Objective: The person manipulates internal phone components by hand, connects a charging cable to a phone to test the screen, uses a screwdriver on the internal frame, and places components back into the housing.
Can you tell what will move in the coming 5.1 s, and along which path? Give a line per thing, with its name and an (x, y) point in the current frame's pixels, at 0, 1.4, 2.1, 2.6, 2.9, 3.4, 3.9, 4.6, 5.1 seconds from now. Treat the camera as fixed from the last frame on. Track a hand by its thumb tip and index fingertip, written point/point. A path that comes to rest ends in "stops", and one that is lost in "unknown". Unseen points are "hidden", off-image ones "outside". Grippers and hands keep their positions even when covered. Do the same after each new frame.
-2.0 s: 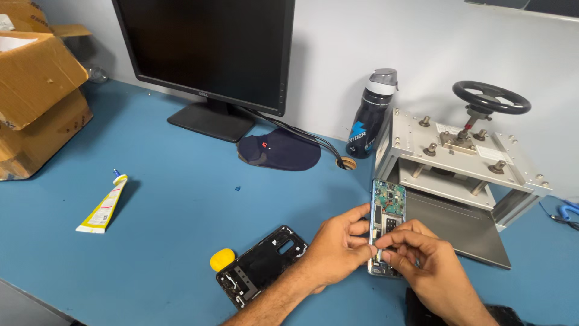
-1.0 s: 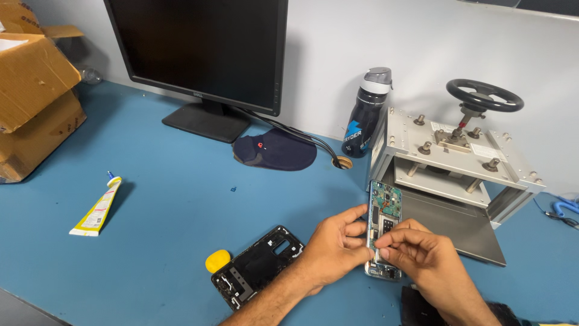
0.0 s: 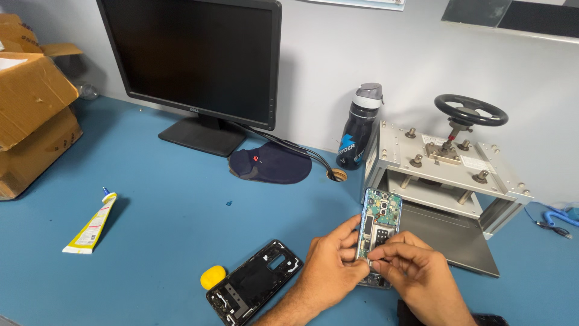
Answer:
left hand: (364, 262)/(361, 213) (363, 259)/(359, 211) (367, 265)/(361, 207) (363, 266)/(360, 208) (364, 267)/(362, 209) (363, 267)/(362, 210) (364, 268)/(365, 212) (366, 261)/(363, 210) (366, 259)/(348, 201)

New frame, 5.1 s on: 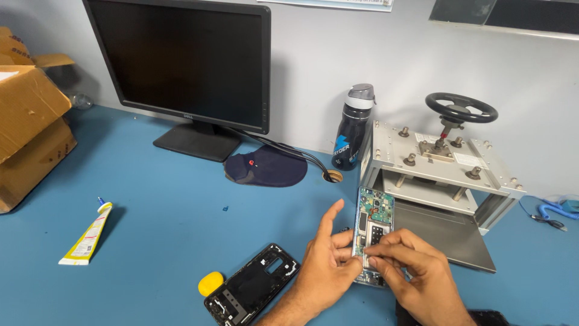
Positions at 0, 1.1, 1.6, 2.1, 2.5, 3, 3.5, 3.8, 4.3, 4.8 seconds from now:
left hand: (359, 259)/(339, 202) (363, 273)/(352, 204) (367, 274)/(349, 207) (364, 272)/(349, 207) (363, 272)/(363, 213) (364, 273)/(369, 215) (366, 269)/(362, 211) (367, 269)/(360, 210) (366, 268)/(355, 211) (363, 261)/(352, 217)
right hand: (375, 264)/(367, 251) (372, 273)/(371, 256) (377, 277)/(376, 261) (370, 271)/(374, 259) (383, 266)/(378, 256) (376, 258)/(379, 256) (375, 263)/(371, 256) (376, 261)/(367, 251) stops

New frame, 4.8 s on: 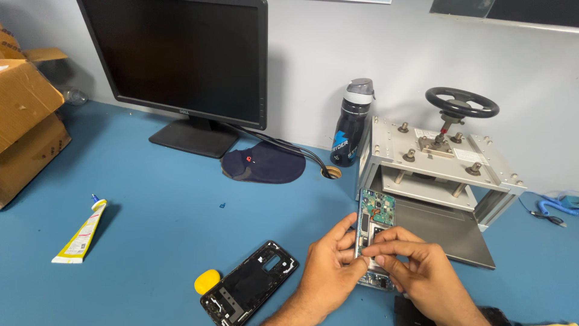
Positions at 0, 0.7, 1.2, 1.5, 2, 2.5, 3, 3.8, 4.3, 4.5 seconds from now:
opened blue phone with exposed circuit board: (375, 237) (385, 228) (385, 229) (384, 229) (382, 230) (383, 232) (383, 232) (381, 232) (386, 233) (385, 235)
left hand: (364, 259)/(353, 214) (367, 260)/(363, 208) (366, 264)/(363, 212) (364, 264)/(362, 210) (366, 265)/(362, 212) (364, 266)/(367, 214) (365, 267)/(369, 216) (362, 262)/(360, 211) (371, 261)/(371, 217) (369, 260)/(371, 216)
right hand: (376, 260)/(365, 250) (379, 256)/(385, 252) (379, 257)/(381, 250) (376, 256)/(379, 253) (376, 256)/(378, 254) (374, 258)/(377, 255) (378, 259)/(379, 254) stops

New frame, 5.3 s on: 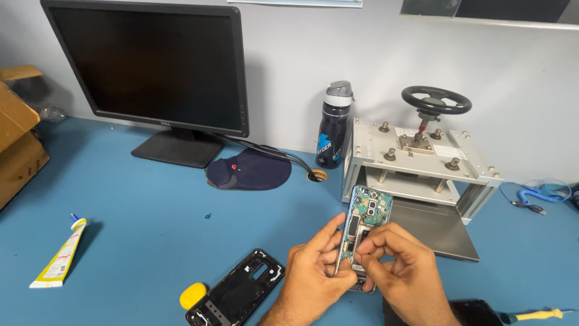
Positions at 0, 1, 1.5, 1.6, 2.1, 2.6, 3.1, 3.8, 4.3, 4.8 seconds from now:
left hand: (350, 270)/(341, 213) (347, 267)/(348, 219) (346, 265)/(349, 219) (347, 267)/(350, 220) (346, 265)/(350, 221) stops

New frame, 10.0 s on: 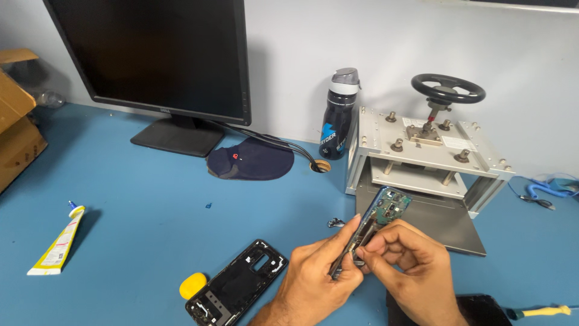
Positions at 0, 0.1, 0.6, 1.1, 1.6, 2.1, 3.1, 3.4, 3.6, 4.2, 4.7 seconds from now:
opened blue phone with exposed circuit board: (370, 232) (372, 232) (373, 234) (368, 233) (370, 231) (371, 229) (372, 231) (372, 231) (370, 230) (358, 218) (361, 217)
left hand: (353, 257)/(356, 214) (353, 257)/(356, 214) (351, 258)/(357, 214) (349, 261)/(357, 215) (351, 260)/(359, 212) (352, 260)/(360, 211) (352, 256)/(360, 212) (352, 258)/(359, 212) (350, 257)/(357, 213) (342, 231)/(341, 198) (337, 218)/(348, 203)
right hand: (366, 252)/(369, 249) (368, 252)/(372, 249) (364, 254)/(367, 250) (366, 252)/(368, 250) (368, 251)/(371, 247) (367, 250)/(368, 247) (367, 251)/(369, 249) (365, 251)/(368, 248) (363, 250)/(366, 248) (390, 229)/(393, 218) (380, 237)/(376, 219)

